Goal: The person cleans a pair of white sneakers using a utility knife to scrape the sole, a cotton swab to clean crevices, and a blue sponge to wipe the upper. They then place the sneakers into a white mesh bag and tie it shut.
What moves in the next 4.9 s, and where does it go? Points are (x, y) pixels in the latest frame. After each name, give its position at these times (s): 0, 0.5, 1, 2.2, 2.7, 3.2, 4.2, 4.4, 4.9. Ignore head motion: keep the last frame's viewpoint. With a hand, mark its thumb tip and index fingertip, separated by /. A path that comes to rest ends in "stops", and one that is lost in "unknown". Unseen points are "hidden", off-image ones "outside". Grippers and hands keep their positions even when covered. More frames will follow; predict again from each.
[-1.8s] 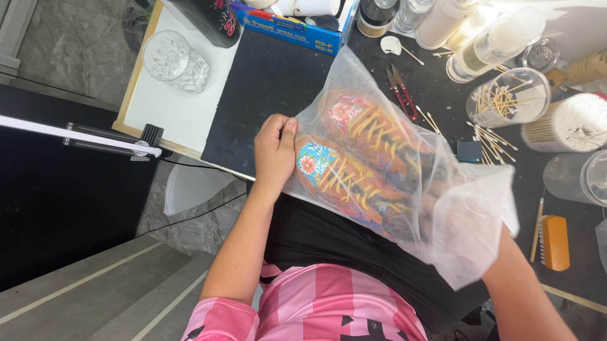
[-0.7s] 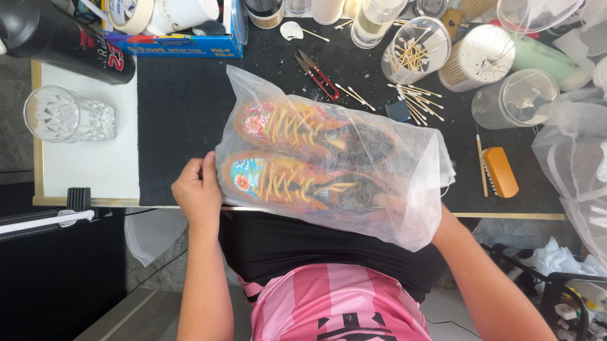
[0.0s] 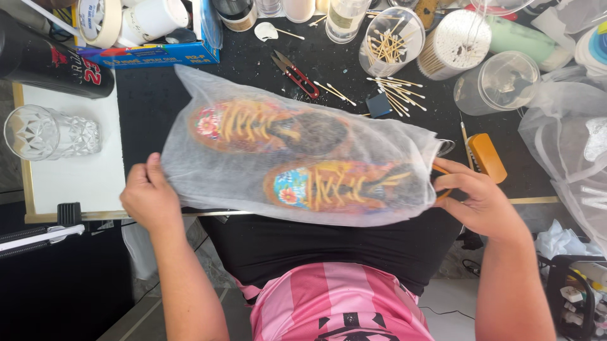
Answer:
orange patterned sneaker with blue floral toe: (360, 187) (411, 169) (496, 152) (323, 97) stops
orange patterned sneaker with red floral toe: (269, 130) (269, 130) (269, 130) (269, 130) (269, 130) (269, 130) (232, 205) (233, 194) (268, 195)
white mesh drawstring bag: (299, 156) (281, 163) (287, 158) (276, 178) (259, 179) (268, 187) (273, 194) (276, 192) (299, 205)
left hand: (155, 152)/(156, 175) (142, 167)/(137, 188) (295, 177)/(292, 108) (168, 127)/(147, 115) (167, 134)/(170, 137) (141, 138)/(149, 145) (97, 157)/(111, 157) (149, 154)/(129, 141) (252, 161)/(249, 161)
right hand: (440, 203)/(437, 188) (488, 184)/(490, 176) (557, 204)/(576, 185) (403, 163)/(414, 151) (325, 212)/(319, 194) (350, 198)/(336, 199) (347, 208)/(338, 199) (332, 200)/(319, 182) (338, 207)/(324, 174)

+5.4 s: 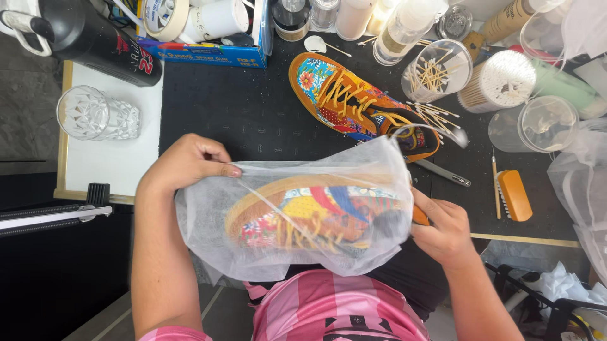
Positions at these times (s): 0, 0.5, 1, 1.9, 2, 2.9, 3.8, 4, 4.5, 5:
orange patterned sneaker with red floral toe: (322, 214) (320, 204) (317, 163) (316, 136) (315, 136) (313, 159) (337, 178) (354, 205) (447, 189) (447, 189)
white mesh drawstring bag: (299, 211) (301, 224) (300, 176) (316, 141) (315, 140) (305, 150) (279, 169) (201, 145) (440, 199) outside
left hand: (238, 176)/(233, 171) (258, 176)/(274, 172) (173, 226)/(200, 136) (317, 199)/(291, 163) (311, 194)/(289, 158) (246, 162)/(255, 142) (213, 137)/(215, 135) (148, 120)/(138, 122) (387, 194)/(385, 189) (416, 245)/(433, 228)
right hand: (408, 226)/(413, 221) (396, 226)/(412, 228) (388, 217)/(399, 204) (356, 212)/(374, 194) (359, 210)/(377, 193) (369, 218)/(388, 195) (384, 235)/(402, 219) (402, 237)/(418, 227) (427, 264)/(486, 222) outside

